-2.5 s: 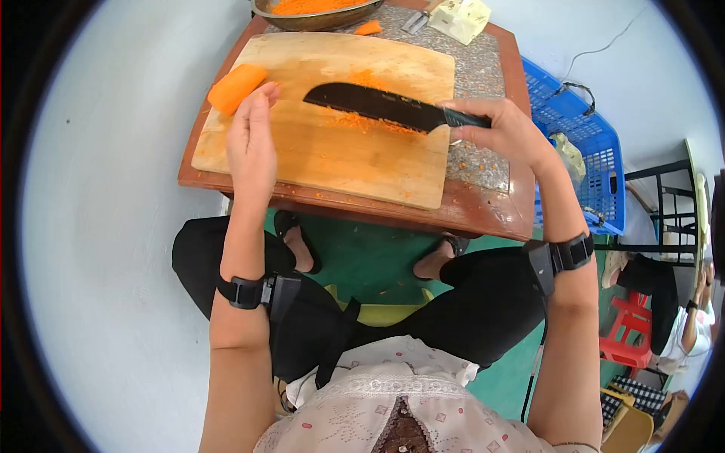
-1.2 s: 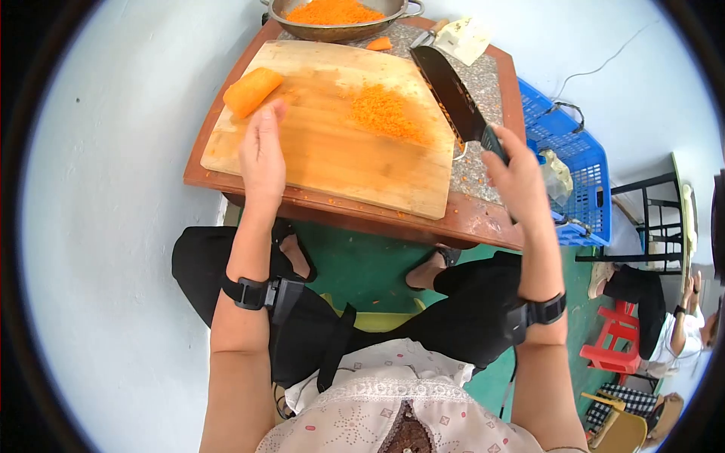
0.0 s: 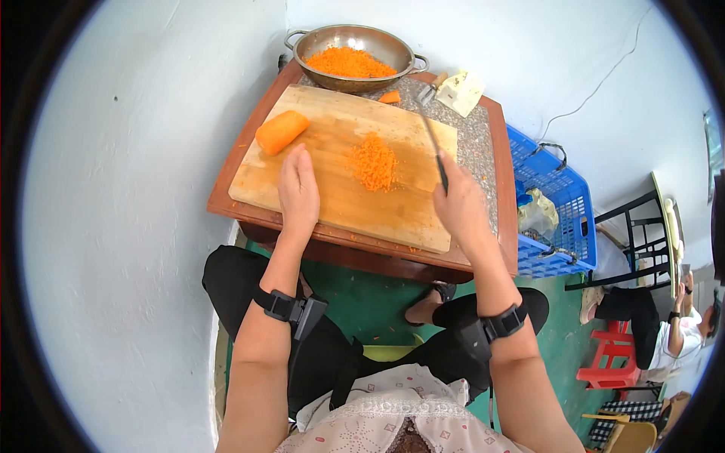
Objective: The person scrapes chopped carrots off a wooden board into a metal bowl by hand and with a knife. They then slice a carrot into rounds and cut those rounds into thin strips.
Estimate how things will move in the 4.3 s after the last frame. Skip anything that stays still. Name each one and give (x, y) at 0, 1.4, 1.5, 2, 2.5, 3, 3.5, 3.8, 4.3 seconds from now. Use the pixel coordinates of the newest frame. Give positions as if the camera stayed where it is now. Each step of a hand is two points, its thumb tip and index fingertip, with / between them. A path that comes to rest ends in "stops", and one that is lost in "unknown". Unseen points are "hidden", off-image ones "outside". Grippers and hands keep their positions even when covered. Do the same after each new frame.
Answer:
black kitchen knife: (435, 149) (403, 174) (412, 167) (440, 160) (437, 186) (405, 174) (429, 125) (423, 30) (413, 53)
pile of chopped carrot: (374, 163) (376, 162) (376, 161) (376, 161) (383, 162) (395, 144) (395, 82) (395, 47) (370, 58)
left hand: (301, 153)/(302, 146) (310, 154)/(308, 146) (308, 154)/(306, 147) (300, 154)/(302, 147) (366, 144)/(343, 134) (379, 131)/(375, 125) (420, 81)/(406, 63) (396, 6)/(393, 0) (384, 12)/(376, 11)
right hand: (442, 188)/(444, 153) (414, 233)/(423, 199) (418, 221)/(429, 188) (453, 195)/(449, 178) (455, 220)/(452, 204) (415, 209)/(414, 189) (430, 141)/(425, 124) (431, 48)/(423, 40) (421, 75)/(417, 66)

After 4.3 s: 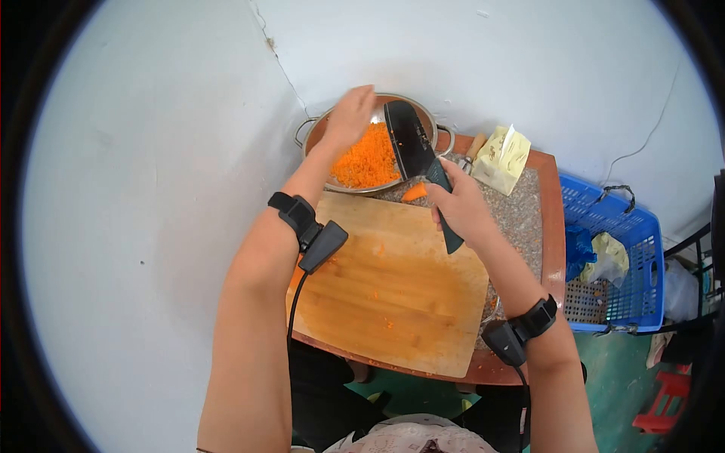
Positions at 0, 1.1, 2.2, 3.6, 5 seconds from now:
black kitchen knife: (416, 153) (364, 137) (471, 267) (478, 294) (397, 254)
left hand: (374, 94)/(370, 89) (407, 163)/(414, 141) (364, 180)/(365, 169) (341, 287)/(324, 269) (294, 292)/(305, 278)
right hand: (427, 186)/(426, 166) (432, 182)/(408, 156) (475, 298)/(475, 300) (480, 315)/(481, 324) (424, 259)/(452, 264)

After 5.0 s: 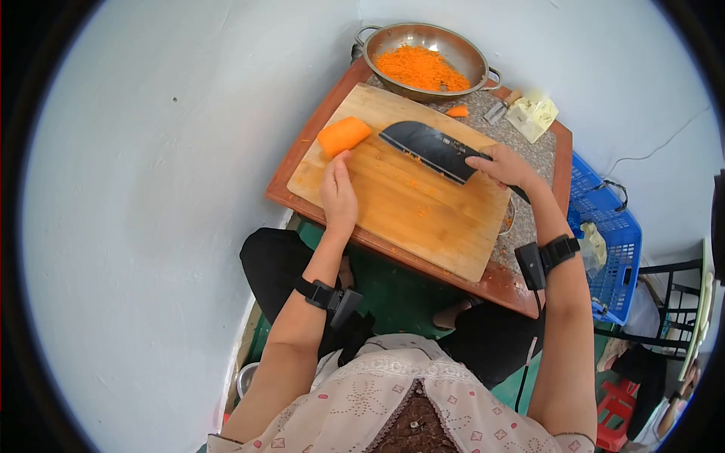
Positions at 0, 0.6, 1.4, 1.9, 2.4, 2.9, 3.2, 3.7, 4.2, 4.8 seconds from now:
black kitchen knife: (442, 152) (461, 171) (452, 228) (417, 221) (471, 137) (481, 59) (487, 67) (495, 106) (471, 178) (476, 183)
large peeled carrot chunk: (343, 136) (343, 136) (343, 136) (343, 136) (343, 136) (343, 136) (343, 136) (343, 136) (358, 133) (448, 206)
left hand: (339, 160)/(348, 153) (354, 161)/(366, 150) (396, 165)/(401, 157) (376, 155)/(392, 142) (400, 66)/(414, 69) (447, 59)/(441, 44) (473, 53)/(469, 39) (429, 57)/(434, 40) (356, 138)/(345, 107) (436, 214)/(428, 173)
right hand: (467, 160)/(487, 174) (493, 188)/(506, 199) (448, 256)/(451, 268) (415, 246)/(415, 254) (463, 165)/(467, 176) (476, 82)/(477, 78) (482, 89)/(483, 86) (501, 133)/(496, 144) (482, 212)/(479, 202) (491, 219)/(501, 219)

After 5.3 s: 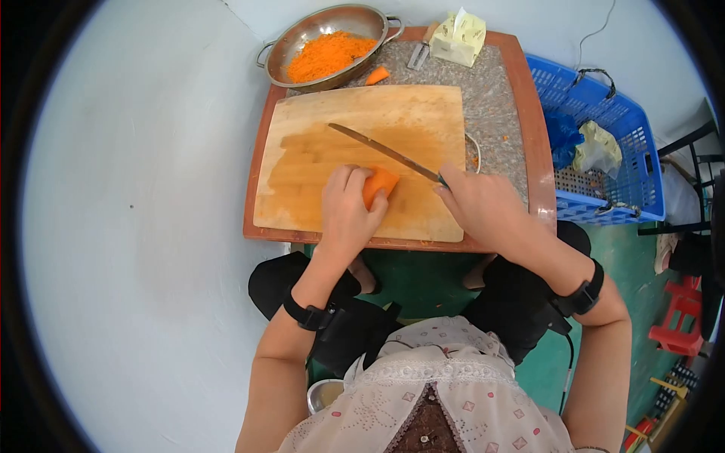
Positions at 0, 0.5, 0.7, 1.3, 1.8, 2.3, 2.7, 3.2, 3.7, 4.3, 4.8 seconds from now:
black kitchen knife: (394, 155) (390, 177) (391, 179) (384, 179) (370, 167) (362, 163) (360, 158) (393, 176) (374, 162) (386, 177) (392, 181)
large peeled carrot chunk: (377, 188) (379, 181) (378, 180) (383, 174) (375, 191) (375, 191) (377, 188) stops
left hand: (379, 193)/(369, 175) (380, 189)/(374, 170) (381, 188)/(377, 168) (385, 190)/(385, 168) (381, 192)/(381, 170) (381, 192)/(379, 171) (382, 189)/(377, 178) (381, 190)/(376, 181) (381, 189)/(376, 179) (385, 189)/(378, 174) (389, 189)/(381, 173)
right hand: (442, 194)/(454, 185) (461, 220)/(463, 210) (459, 222)/(462, 212) (451, 224)/(452, 210) (433, 208)/(433, 192) (419, 204)/(419, 188) (411, 198)/(411, 183) (448, 220)/(448, 205) (421, 205)/(423, 190) (447, 222)/(447, 209) (461, 229)/(458, 216)

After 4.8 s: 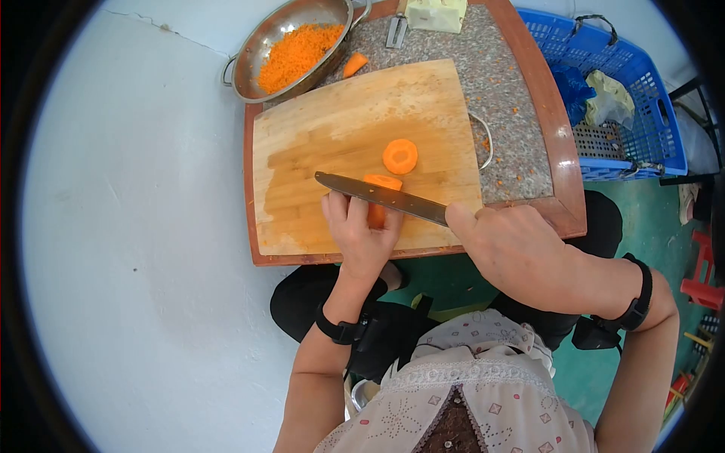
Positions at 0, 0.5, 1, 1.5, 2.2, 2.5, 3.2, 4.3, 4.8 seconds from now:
black kitchen knife: (390, 198) (363, 183) (355, 171) (382, 199) (365, 187) (350, 179) (353, 171) (363, 185) (350, 176)
right hand: (479, 241)/(474, 229) (443, 220)/(434, 202) (420, 203)/(418, 187) (469, 241)/(468, 228) (447, 224)/(444, 208) (429, 217)/(417, 196) (433, 206)/(430, 186) (444, 223)/(443, 206) (414, 207)/(417, 193)

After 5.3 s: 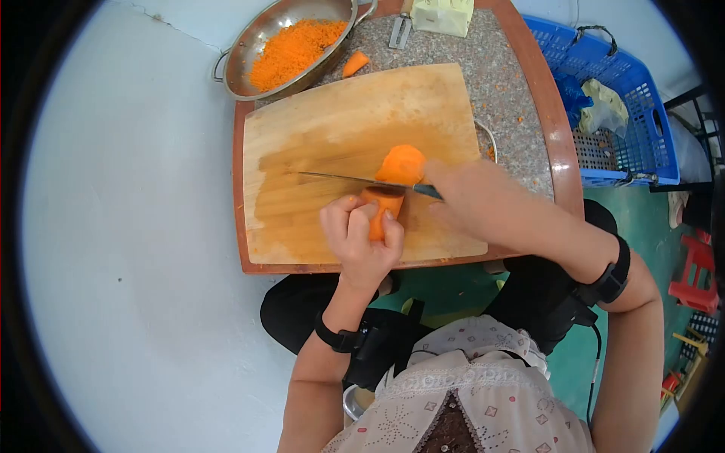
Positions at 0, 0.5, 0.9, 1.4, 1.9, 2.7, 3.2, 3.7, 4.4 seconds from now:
black kitchen knife: (368, 181) (383, 125) (371, 163) (392, 219) (394, 216) (366, 199) (354, 191) (394, 204) (356, 187)
large peeled carrot chunk: (381, 213) (381, 212) (382, 214) (383, 220) (383, 217) (376, 226) stops
left hand: (383, 214)/(375, 208) (382, 213)/(374, 206) (381, 213)/(373, 207) (388, 213)/(377, 203) (389, 211)/(381, 195) (385, 211)/(374, 210) (381, 214)/(375, 209) (384, 214)/(377, 213) (384, 211)/(378, 206)
right hand: (432, 208)/(440, 187) (431, 159)/(448, 162) (440, 208)/(466, 197) (475, 259)/(485, 254) (483, 260)/(487, 250) (444, 241)/(452, 218) (433, 230)/(428, 208) (478, 249)/(479, 232) (423, 221)/(421, 202)

